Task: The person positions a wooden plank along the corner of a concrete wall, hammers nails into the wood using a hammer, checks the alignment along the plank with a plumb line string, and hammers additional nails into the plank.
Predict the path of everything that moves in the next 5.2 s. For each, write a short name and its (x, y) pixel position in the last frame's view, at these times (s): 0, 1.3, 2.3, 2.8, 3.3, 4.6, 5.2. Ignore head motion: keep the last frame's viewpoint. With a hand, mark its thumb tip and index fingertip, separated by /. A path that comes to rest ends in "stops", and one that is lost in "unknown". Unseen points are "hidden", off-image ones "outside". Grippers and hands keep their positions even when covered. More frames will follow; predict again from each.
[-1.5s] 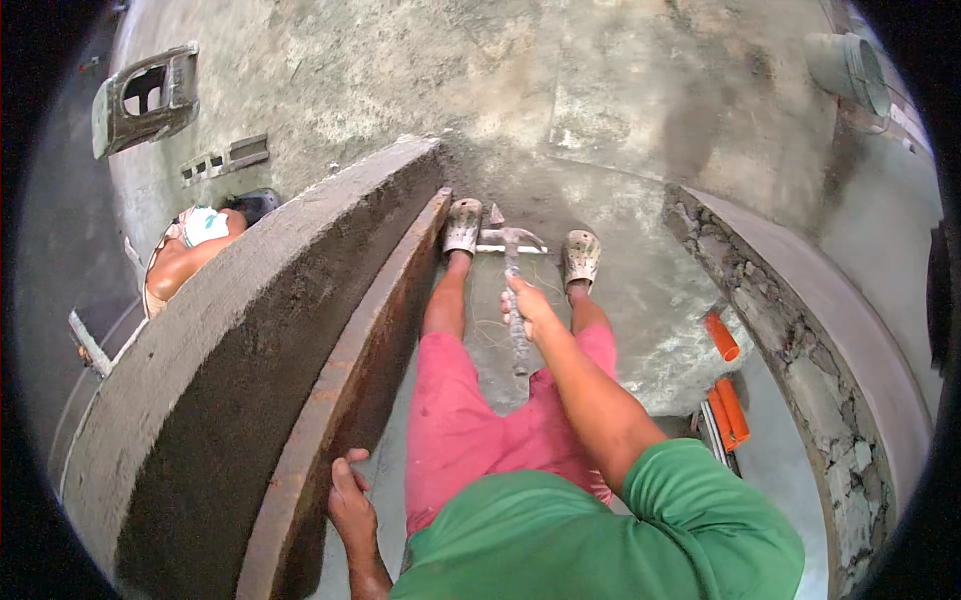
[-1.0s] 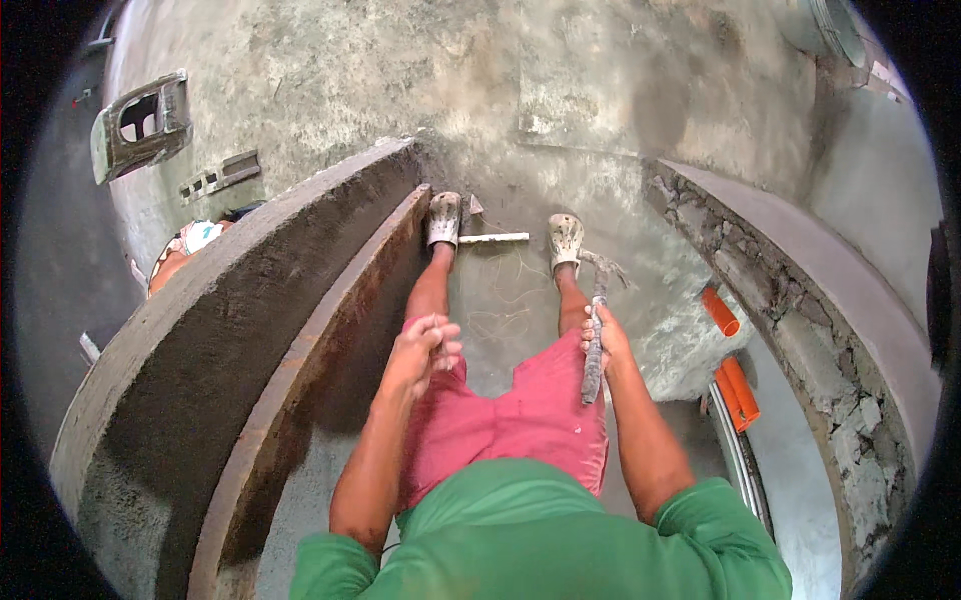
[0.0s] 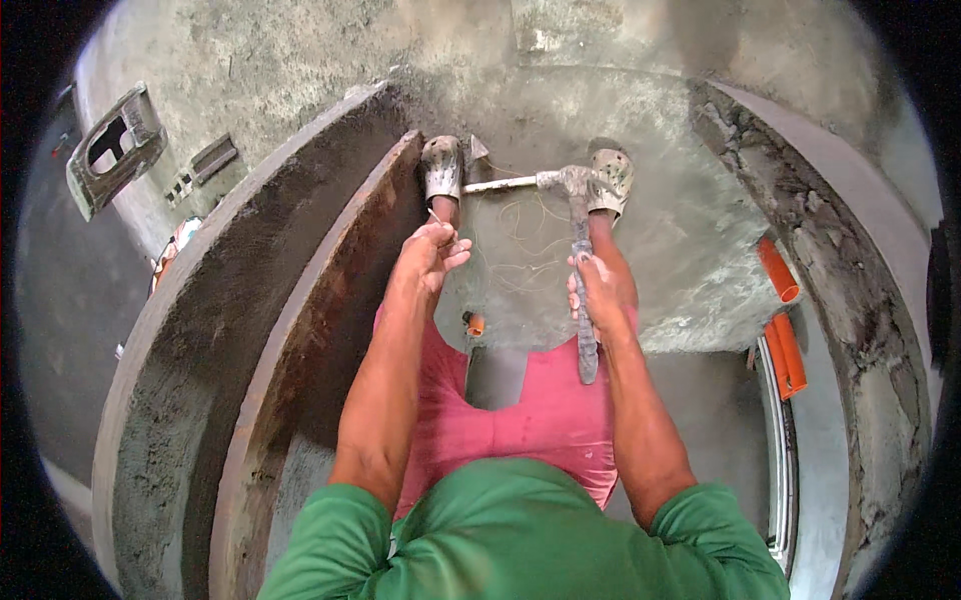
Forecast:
claw hammer with wrapped handle: (581, 255) (418, 161) (555, 243) (590, 224) (414, 181) (521, 271) (427, 284)
long wooden plank: (308, 322) (290, 329) (272, 359) (272, 359) (264, 391) (263, 403) (255, 400)
metal nail: (434, 216) (389, 228) (439, 294) (391, 287) (343, 287) (343, 285) (352, 287)
left hand: (450, 228)/(453, 228) (380, 238)/(377, 233) (430, 311)/(430, 293) (380, 303)/(379, 291) (330, 306)/(327, 299) (333, 301)/(331, 294) (338, 305)/(338, 299)
right hand: (583, 258)/(571, 265) (417, 179)/(430, 179) (549, 242)/(544, 250) (586, 221)/(578, 227) (415, 196)/(427, 195) (520, 274)/(515, 284) (427, 262)/(413, 276)

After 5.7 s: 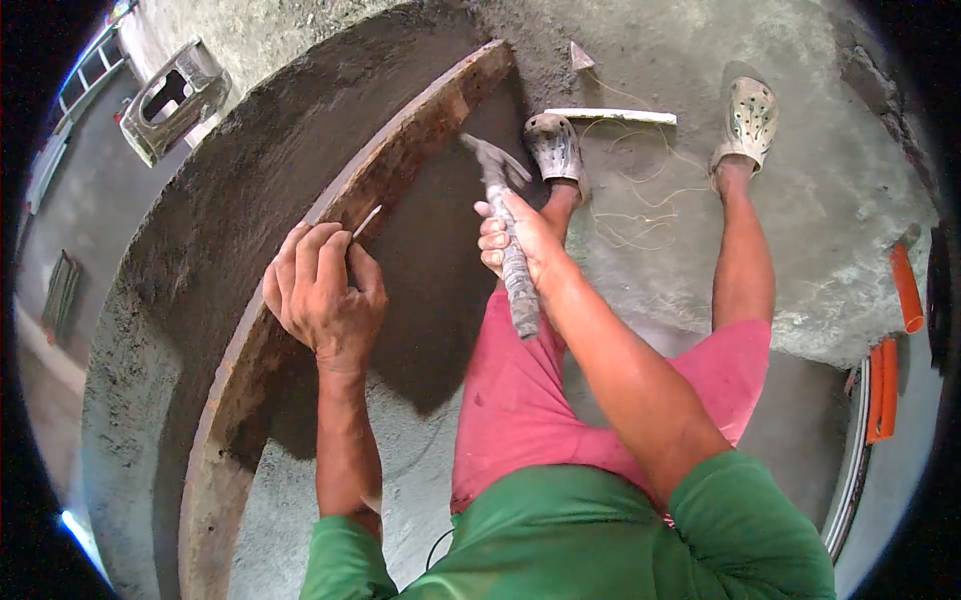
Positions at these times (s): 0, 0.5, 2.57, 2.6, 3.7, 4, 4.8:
claw hammer with wrapped handle: (503, 222) (503, 216) (599, 121) (599, 121) (595, 107) (599, 109) (615, 101)
long wooden plank: (258, 352) (260, 354) (374, 193) (374, 193) (374, 193) (374, 193) (345, 217)
metal nail: (366, 220) (363, 219) (518, 64) (518, 64) (532, 59) (522, 54) (503, 47)
left hand: (349, 245)/(348, 234) (347, 245)/(345, 237) (525, 62)/(528, 61) (525, 61)/(528, 60) (523, 55)/(524, 53) (522, 60)/(518, 60) (447, 117)/(445, 83)
right hand: (506, 191)/(482, 208) (506, 183)/(482, 201) (591, 125)/(591, 139) (592, 124)/(590, 138) (581, 105)/(567, 122) (596, 105)/(584, 126) (615, 97)/(594, 114)

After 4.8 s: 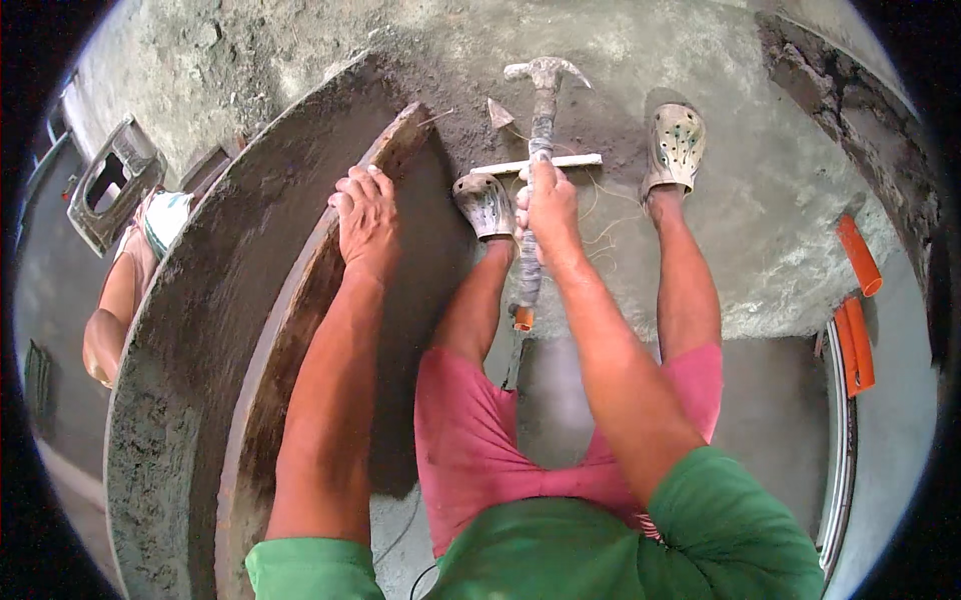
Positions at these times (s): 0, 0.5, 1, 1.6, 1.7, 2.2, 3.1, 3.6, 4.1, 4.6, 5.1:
claw hammer with wrapped handle: (539, 162) (557, 150) (505, 171) (518, 171) (558, 150) (551, 157) (676, 68) (676, 68) (676, 68) hidden hidden
long wooden plank: (294, 322) (283, 321) (309, 300) (295, 313) (280, 320) (293, 307) (322, 335) stops
plumb line with bob and white stick: (559, 162) (559, 162) (559, 162) (559, 162) (559, 162) (559, 162) (527, 170) (427, 517) outside outside hidden
left hand: (374, 202)/(368, 167) (376, 203)/(370, 167) (386, 197)/(380, 162) (378, 200)/(372, 167) (366, 204)/(360, 171) (380, 197)/(375, 161) (548, 170)/(558, 171) (560, 596)/(572, 568) outside outside unknown
right hand: (538, 158)/(520, 178) (551, 143)/(528, 159) (509, 154)/(490, 172) (509, 163)/(499, 185) (557, 145)/(540, 165) (545, 150)/(536, 176) (743, 264)/(741, 247) (609, 496)/(618, 471) outside unknown

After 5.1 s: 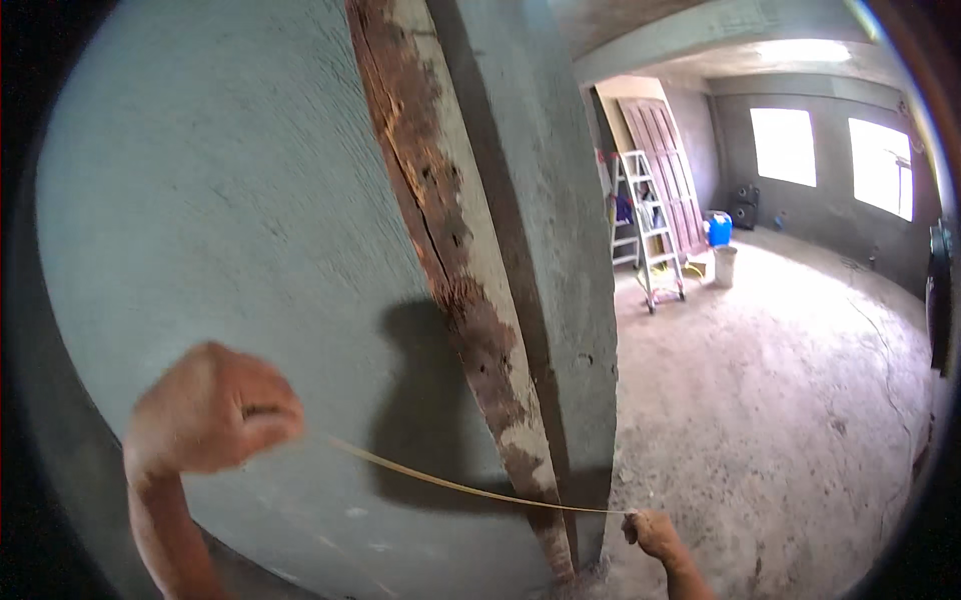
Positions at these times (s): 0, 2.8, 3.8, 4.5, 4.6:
plumb line with bob and white stick: (458, 487) (511, 364) (475, 256) (478, 492) (477, 498)
left hand: (294, 434)/(281, 425) (429, 57)/(396, 71) outside unknown
right hand: (633, 510)/(631, 529) (559, 488)/(558, 484) (551, 483)/(551, 477) (532, 520)/(538, 522) (527, 537)/(534, 541)

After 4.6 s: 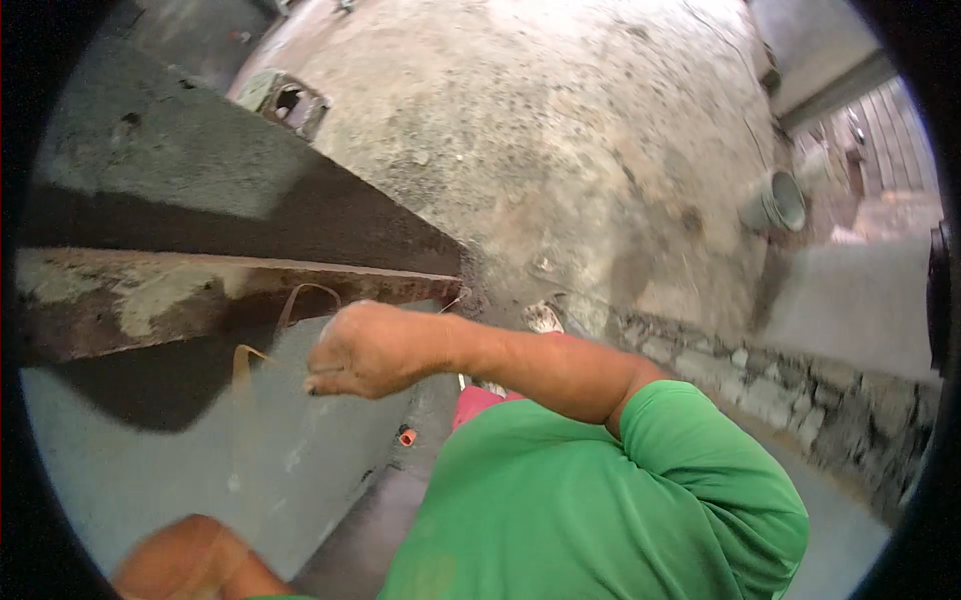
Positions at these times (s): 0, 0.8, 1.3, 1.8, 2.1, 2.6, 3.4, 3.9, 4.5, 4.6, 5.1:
claw hammer with wrapped handle: hidden (568, 312) (570, 337) (513, 317) (464, 199) hidden hidden hidden hidden hidden hidden
long wooden plank: (188, 297) (188, 297) (188, 297) (188, 297) (59, 259) (69, 223) (77, 229) (84, 247) hidden hidden hidden
plumb line with bob and white stick: (278, 357) (461, 357) stops
left hand: (162, 511)/(166, 471) (499, 400)/(485, 390) (468, 414)/(460, 415) (166, 426)/(90, 455) unknown
right hand: (326, 384)/(344, 369) (569, 328)/(577, 325) (569, 337)/(580, 340) (519, 331)/(518, 313) (466, 308)/(468, 171) unknown

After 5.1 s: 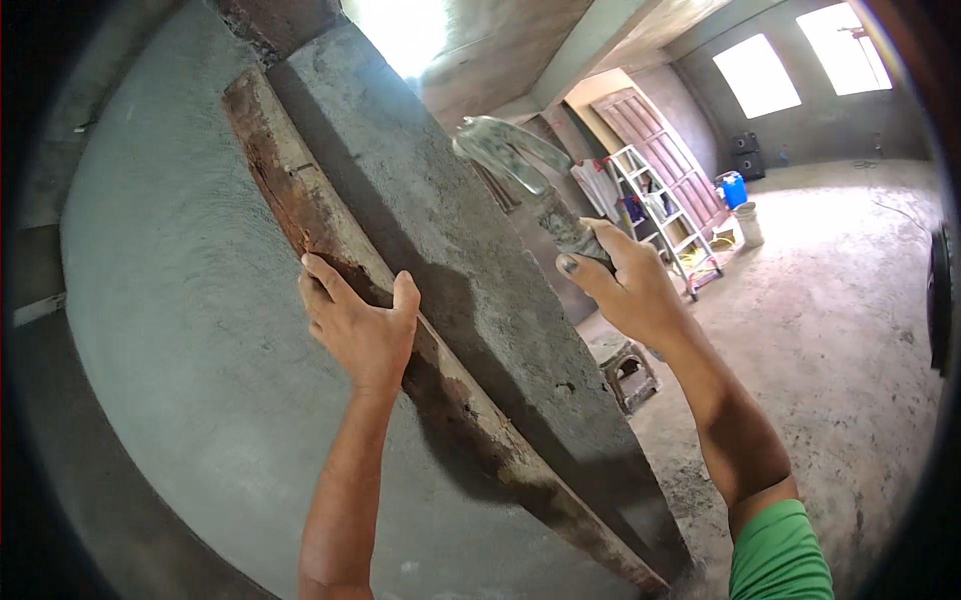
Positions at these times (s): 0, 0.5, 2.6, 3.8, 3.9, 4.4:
claw hammer with wrapped handle: (568, 232) (545, 247) (717, 524) (313, 293) (290, 238) (342, 116)
long wooden plank: (423, 360) (423, 364) (484, 459) (348, 418) (348, 418) (367, 446)
left hand: (395, 278)/(307, 256) (396, 278)/(305, 258) (391, 251)/(311, 238) (240, 309)/(256, 303) (225, 273)/(243, 265) (404, 295)/(321, 275)
right hand: (564, 261)/(574, 225) (547, 274)/(553, 248) (714, 525)/(714, 526) (427, 279)/(418, 221) (385, 174)/(368, 119) (408, 97)/(424, 66)

